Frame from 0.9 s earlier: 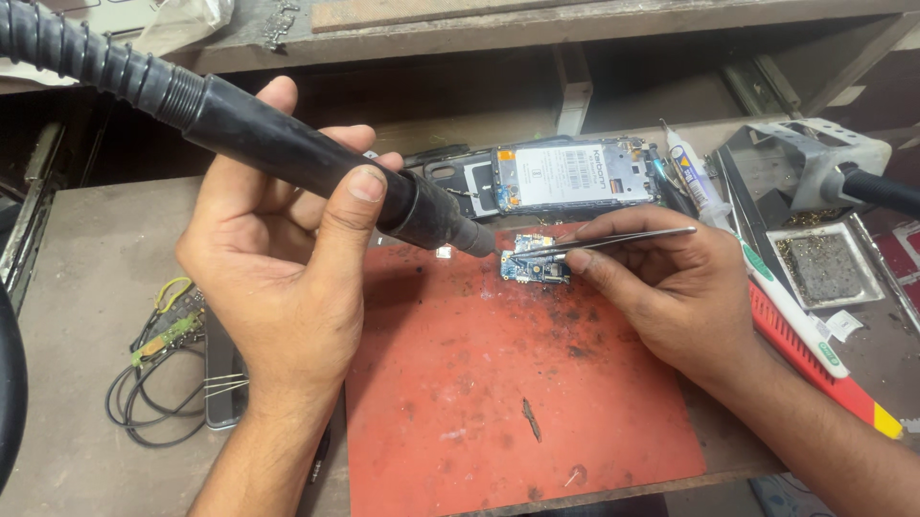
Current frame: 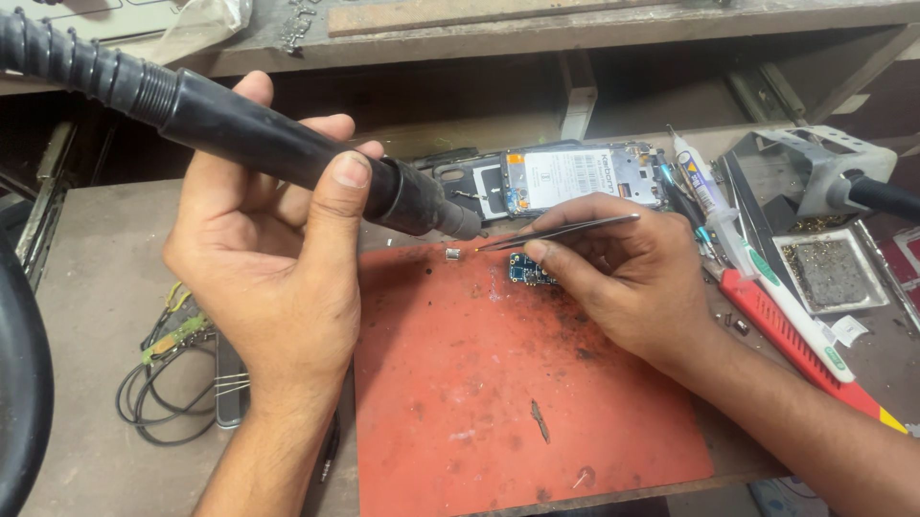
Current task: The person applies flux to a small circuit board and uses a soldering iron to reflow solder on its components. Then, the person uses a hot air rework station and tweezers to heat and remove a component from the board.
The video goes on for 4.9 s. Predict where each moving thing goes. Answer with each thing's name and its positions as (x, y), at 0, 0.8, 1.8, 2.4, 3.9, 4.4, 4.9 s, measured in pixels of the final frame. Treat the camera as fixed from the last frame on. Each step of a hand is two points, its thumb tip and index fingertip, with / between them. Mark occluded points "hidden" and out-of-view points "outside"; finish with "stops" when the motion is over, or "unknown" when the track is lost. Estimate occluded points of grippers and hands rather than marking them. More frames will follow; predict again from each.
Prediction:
black hot air gun with ribbed hose: (299, 154) (299, 157) (301, 152) (308, 155) (341, 162) stops
metal tweezers: (558, 233) (559, 236) (622, 216) (576, 236) (610, 233) stops
left hand: (351, 160)/(260, 78) (354, 163)/(264, 82) (357, 164)/(262, 79) (362, 166)/(268, 82) (392, 174)/(312, 94) stops
right hand: (541, 250)/(539, 229) (539, 253)/(543, 231) (580, 237)/(581, 213) (558, 254)/(556, 235) (586, 253)/(586, 229) stops

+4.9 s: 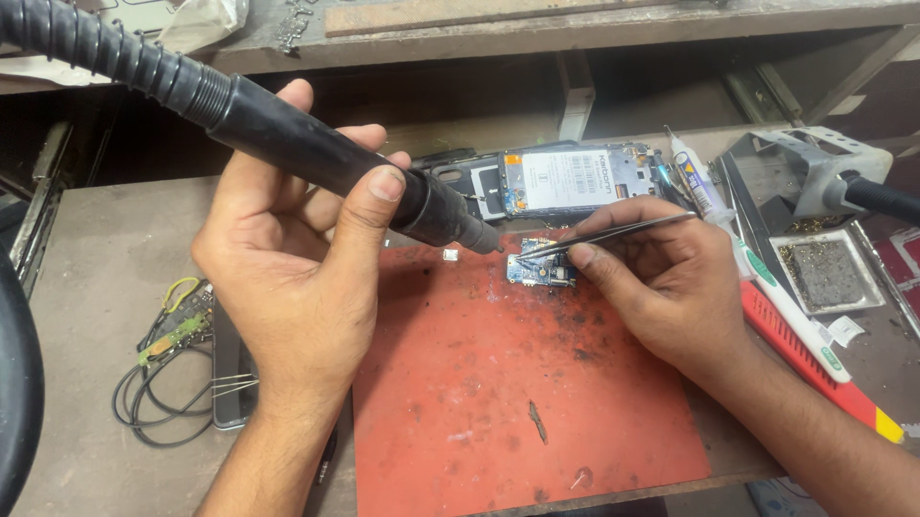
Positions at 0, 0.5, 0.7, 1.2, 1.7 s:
black hot air gun with ribbed hose: (336, 162) (290, 144) (279, 141) (284, 143) (331, 157)
metal tweezers: (604, 234) (606, 226) (569, 219) (553, 226) (659, 215)
left hand: (386, 175)/(305, 91) (346, 154)/(250, 73) (330, 143)/(228, 65) (335, 148)/(237, 69) (385, 175)/(297, 85)
right hand: (583, 254)/(580, 228) (576, 245)/(574, 224) (546, 238)/(546, 221) (533, 245)/(535, 224) (627, 233)/(629, 206)

